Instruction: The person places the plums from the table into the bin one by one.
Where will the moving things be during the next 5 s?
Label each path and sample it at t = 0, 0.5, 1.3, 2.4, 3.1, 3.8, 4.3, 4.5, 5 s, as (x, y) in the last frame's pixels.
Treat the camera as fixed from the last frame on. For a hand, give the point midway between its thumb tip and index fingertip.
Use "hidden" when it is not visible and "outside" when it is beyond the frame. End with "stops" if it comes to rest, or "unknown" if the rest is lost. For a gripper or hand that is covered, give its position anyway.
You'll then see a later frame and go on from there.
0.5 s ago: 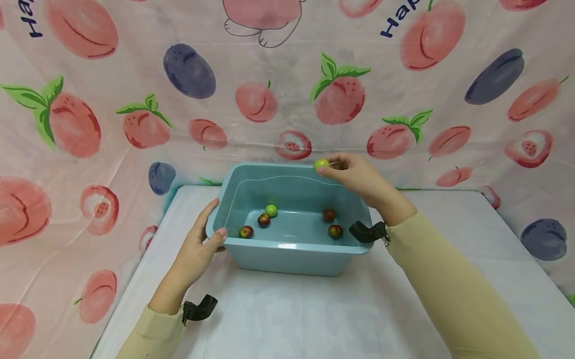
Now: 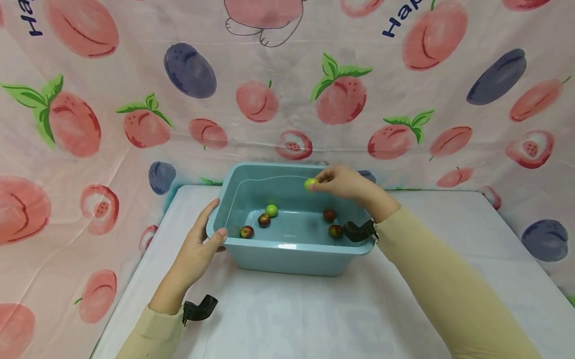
green plum: (311, 184) (307, 195) (305, 201) (303, 226) stops
right hand: (312, 187) (309, 198) (309, 201) (378, 181) (396, 204) (403, 214) (400, 221) (399, 224) (399, 226)

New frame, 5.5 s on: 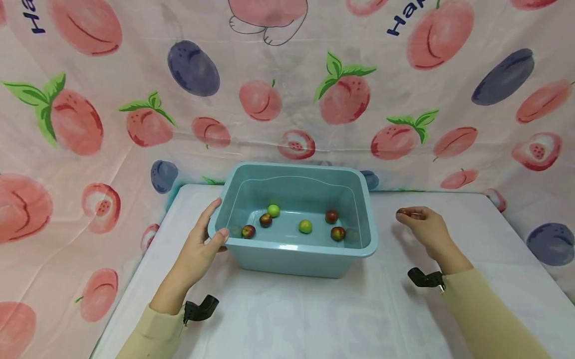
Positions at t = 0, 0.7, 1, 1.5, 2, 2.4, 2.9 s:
dark red plum: (402, 214) (394, 189) (384, 184) (373, 168) (344, 159) (321, 167) (310, 182)
right hand: (400, 212) (393, 190) (385, 184) (372, 169) (343, 161) (320, 169) (310, 184)

